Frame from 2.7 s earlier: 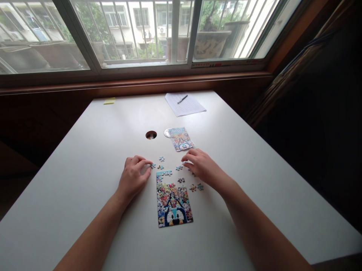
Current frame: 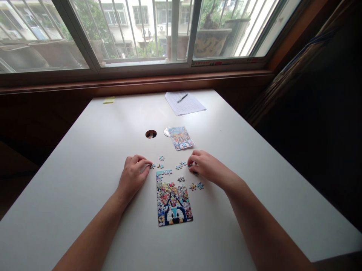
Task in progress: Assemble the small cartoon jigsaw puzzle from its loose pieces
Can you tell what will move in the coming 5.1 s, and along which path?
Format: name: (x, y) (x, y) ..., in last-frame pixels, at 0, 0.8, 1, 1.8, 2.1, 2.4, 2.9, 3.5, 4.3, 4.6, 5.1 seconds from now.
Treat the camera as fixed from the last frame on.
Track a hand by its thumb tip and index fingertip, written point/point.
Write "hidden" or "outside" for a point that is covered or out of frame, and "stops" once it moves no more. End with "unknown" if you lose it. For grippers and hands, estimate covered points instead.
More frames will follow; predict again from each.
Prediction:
sky blue corner puzzle piece: (190, 167) (175, 167) (174, 168) (175, 169) (172, 170) (181, 167) (196, 158) (187, 166) stops
left hand: (148, 166)/(153, 165) (149, 166)/(153, 165) (149, 166)/(153, 165) (149, 166)/(153, 164) (155, 171)/(160, 168) (150, 166)/(155, 163) (144, 163)/(149, 159) stops
right hand: (192, 167)/(190, 168) (176, 167)/(175, 167) (176, 169)/(173, 167) (178, 170)/(177, 169) (176, 170)/(175, 170) (185, 166)/(182, 167) (199, 156)/(197, 156) (196, 160)/(193, 160) (203, 187)/(198, 184) (201, 180)/(200, 180) (198, 163)/(193, 161)

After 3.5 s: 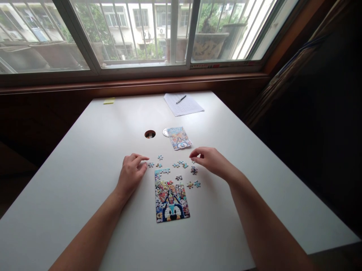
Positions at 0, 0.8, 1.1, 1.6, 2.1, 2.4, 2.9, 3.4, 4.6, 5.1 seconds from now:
sky blue edge puzzle piece: (193, 162) (193, 162) (193, 162) (193, 161) (197, 162) (196, 163) (196, 165) (173, 169) stops
left hand: (145, 163)/(149, 160) (145, 162)/(149, 159) (144, 161)/(148, 159) (145, 162)/(150, 160) (146, 163)/(151, 161) (146, 164)/(151, 161) (150, 167)/(156, 164) (159, 177)/(169, 172) stops
right hand: (194, 159)/(190, 160) (200, 185)/(195, 183) (198, 179)/(197, 179) (196, 162)/(191, 161) (201, 163)/(196, 157) (199, 162)/(197, 162) (199, 164)/(198, 164) (176, 167)/(176, 166) (173, 167)/(172, 166) (185, 156)/(184, 157)

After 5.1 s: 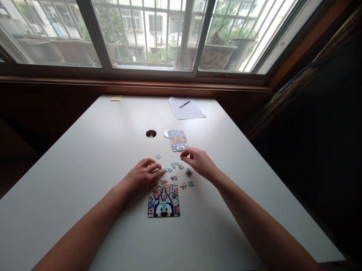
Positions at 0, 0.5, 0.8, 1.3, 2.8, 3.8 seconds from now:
left hand: (158, 176)/(167, 171) (161, 179)/(169, 171) (159, 176)/(169, 168) (148, 162)/(155, 157) (155, 171)/(163, 167) (144, 159)/(150, 156)
right hand: (183, 158)/(181, 159) (186, 167)/(181, 165) (186, 169)/(181, 167) (189, 170)/(184, 169) (181, 171)/(178, 170) (187, 168)/(182, 164)

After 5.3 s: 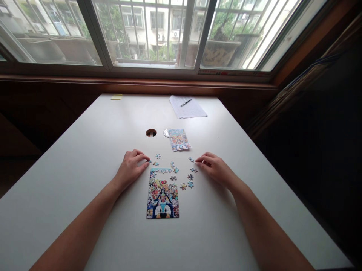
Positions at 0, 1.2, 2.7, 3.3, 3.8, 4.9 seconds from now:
left hand: (147, 162)/(149, 161) (148, 161)/(149, 161) (147, 161)/(149, 161) (158, 175)/(166, 170) (160, 178)/(168, 174) (161, 179)/(169, 175)
right hand: (199, 163)/(196, 164) (194, 184)/(187, 183) (198, 170)/(195, 170) (180, 172)/(175, 171) (180, 165)/(182, 169) (180, 170)/(177, 168)

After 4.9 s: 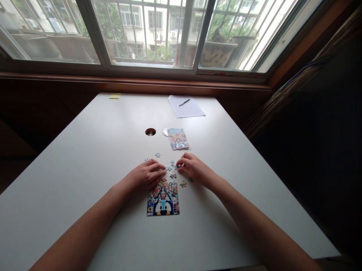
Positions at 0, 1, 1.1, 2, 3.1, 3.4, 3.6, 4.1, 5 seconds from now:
left hand: (161, 177)/(168, 173) (164, 178)/(172, 172) (164, 178)/(172, 172) (164, 178)/(171, 172) (164, 178)/(172, 172) (164, 178)/(171, 172) (164, 178)/(172, 172) (144, 163)/(153, 161) (144, 164)/(154, 162)
right hand: (180, 169)/(177, 167) (178, 165)/(175, 166) (177, 166)/(174, 166) (175, 167)/(174, 167) (174, 168)/(172, 168) (175, 166)/(173, 166) (184, 159)/(181, 160) (196, 162)/(192, 163) (200, 162)/(193, 160)

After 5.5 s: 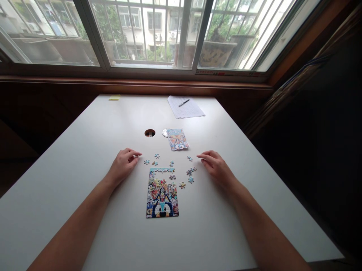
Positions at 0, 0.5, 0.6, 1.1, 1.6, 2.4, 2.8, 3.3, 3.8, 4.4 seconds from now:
blue multicolored puzzle piece: (147, 162) (147, 162) (147, 162) (147, 162) (147, 162) (148, 163) (147, 163) (146, 162) (156, 169) (155, 171)
left hand: (139, 158)/(142, 156) (143, 163)/(145, 159) (143, 163)/(145, 160) (143, 162)/(145, 161) (143, 163)/(144, 163) (145, 164)/(147, 163) (145, 165)/(147, 163) (144, 162)/(144, 162) (154, 168)/(152, 167) (154, 168)/(153, 168)
right hand: (204, 161)/(197, 158) (201, 162)/(193, 158) (199, 163)/(192, 158) (198, 164)/(190, 160) (199, 163)/(191, 160) (198, 163)/(191, 160) (199, 164)/(190, 159) (199, 163)/(191, 158) (166, 175)/(163, 167) (162, 175)/(160, 172)

